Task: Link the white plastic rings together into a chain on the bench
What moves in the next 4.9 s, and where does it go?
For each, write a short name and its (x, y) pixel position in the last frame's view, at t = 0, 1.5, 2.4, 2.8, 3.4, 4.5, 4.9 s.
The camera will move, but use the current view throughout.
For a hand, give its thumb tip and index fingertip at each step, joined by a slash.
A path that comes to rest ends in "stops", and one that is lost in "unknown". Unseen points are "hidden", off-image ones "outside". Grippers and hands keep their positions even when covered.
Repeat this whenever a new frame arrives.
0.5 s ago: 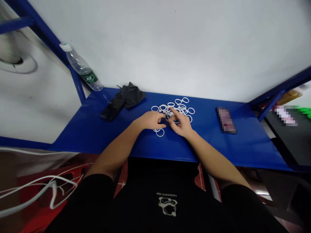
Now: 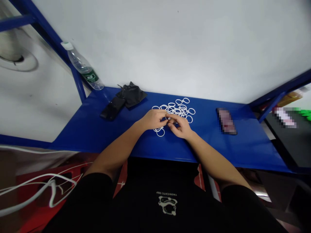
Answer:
left hand: (166, 119)/(166, 120) (164, 117)/(164, 122) (160, 126)/(160, 127) (165, 117)/(166, 117) (168, 119)/(170, 121) (158, 124)/(156, 123) (160, 117)/(164, 115)
right hand: (169, 124)/(165, 116) (165, 127)/(161, 118) (173, 114)/(172, 108) (168, 119)/(166, 116) (171, 121)/(170, 122) (175, 113)/(174, 109) (166, 125)/(163, 119)

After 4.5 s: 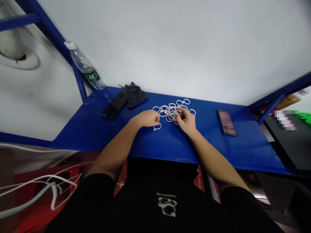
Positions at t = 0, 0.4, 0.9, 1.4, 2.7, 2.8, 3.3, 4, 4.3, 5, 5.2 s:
left hand: (158, 124)/(156, 124) (161, 117)/(165, 115) (167, 118)/(164, 121) (168, 119)/(167, 122) (172, 127)/(167, 105) (172, 127)/(168, 106) (171, 126)/(168, 107) (169, 121)/(168, 108) (168, 120)/(167, 108) (169, 115)/(170, 108) (168, 113)/(169, 110)
right hand: (176, 114)/(175, 110) (166, 126)/(164, 120) (173, 121)/(167, 120) (176, 121)/(170, 123) (175, 113)/(177, 106) (172, 113)/(174, 107) (174, 113)/(174, 108) (170, 123)/(169, 116) (171, 119)/(168, 116) (176, 114)/(171, 110) (173, 117)/(168, 114)

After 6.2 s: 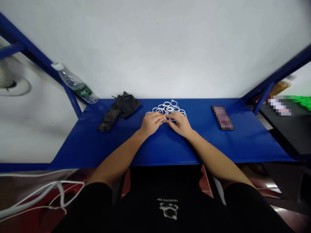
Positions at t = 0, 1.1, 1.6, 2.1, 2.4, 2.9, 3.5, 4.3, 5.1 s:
white plastic ring: hidden (168, 127) (164, 135) stops
white plastic ring: hidden hidden (173, 123) (172, 123) (169, 120) (165, 122) (165, 126) (173, 141) (173, 141)
left hand: (165, 118)/(166, 117) (166, 122)/(167, 123) (165, 129)/(167, 129) (165, 125)/(164, 122) (167, 123)/(169, 118) (167, 121)/(166, 119) (164, 119)/(164, 120) (153, 114)/(153, 113) (167, 120)/(168, 121)
right hand: (167, 121)/(164, 118) (171, 118)/(170, 119) (172, 117)/(171, 118) (176, 127)/(179, 126) (174, 122)/(172, 121) (169, 121)/(165, 120) (169, 124)/(166, 125) (172, 121)/(168, 120) (169, 121)/(167, 122)

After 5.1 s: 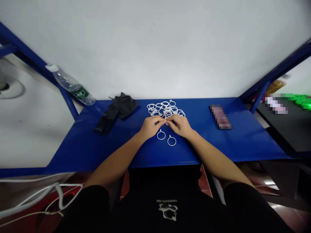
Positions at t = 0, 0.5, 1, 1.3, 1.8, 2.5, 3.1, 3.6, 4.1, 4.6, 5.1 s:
white plastic ring: (166, 122) (164, 130) (160, 140) stops
white plastic ring: hidden (180, 120) (178, 120) (167, 123) (167, 126) (166, 132) (166, 131) (166, 131) (166, 131) (166, 131) hidden
white plastic ring: hidden hidden hidden hidden hidden hidden (175, 118) (167, 123) (167, 123) (166, 129) (168, 134)
left hand: (165, 121)/(166, 121) (167, 129)/(168, 129) (168, 128)/(169, 128) (166, 123)/(166, 123) (165, 123)/(163, 125) (170, 133)/(168, 133) (169, 128)/(168, 128) (166, 123)/(166, 123) (165, 122)/(165, 120) (167, 126)/(167, 127) (168, 134)/(169, 133)
right hand: (167, 122)/(165, 123) (181, 117)/(180, 117) (177, 116)/(175, 116) (168, 122)/(165, 122) (166, 123)/(166, 124) (176, 122)/(174, 120) (177, 120)/(174, 120) (167, 123)/(166, 123) (166, 123)/(166, 123) (177, 113)/(176, 112) (181, 116)/(178, 115)

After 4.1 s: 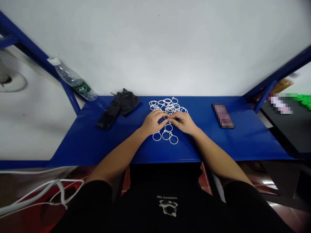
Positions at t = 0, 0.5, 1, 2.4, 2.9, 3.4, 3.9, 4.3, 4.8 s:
white plastic ring: (169, 120) (168, 126) (170, 132) (169, 134) stops
left hand: (167, 119)/(167, 117) (169, 124)/(169, 124) (170, 131)/(170, 130) (171, 130)/(171, 127) (171, 127)/(171, 125) (170, 122)/(169, 122) (169, 123)/(165, 125) (170, 127)/(170, 126) (172, 129)/(170, 128)
right hand: (168, 120)/(168, 120) (180, 111)/(178, 109) (183, 114)/(180, 112) (181, 111)/(180, 108) (182, 113)/(183, 112) (171, 119)/(172, 120) (169, 122)/(170, 123) (174, 114)/(175, 117) (175, 116)/(175, 109)

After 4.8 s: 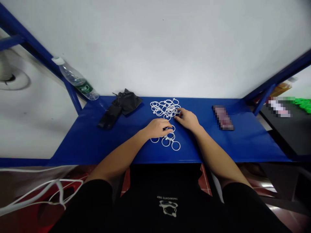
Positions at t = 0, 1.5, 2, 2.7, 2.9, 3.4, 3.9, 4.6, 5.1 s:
left hand: (173, 130)/(171, 129) (168, 122)/(167, 125) (171, 126)/(171, 127) (171, 126)/(171, 126) (170, 125)/(170, 124) (168, 123)/(169, 119) (168, 122)/(170, 119) (168, 118)/(169, 119) (168, 118)/(168, 119)
right hand: (176, 117)/(177, 110) (170, 121)/(170, 123) (177, 112)/(177, 113) (177, 117)/(177, 113) (180, 117)/(179, 116) (177, 117)/(178, 115) (173, 116)/(172, 116) (170, 118)/(168, 117) (170, 118)/(168, 118)

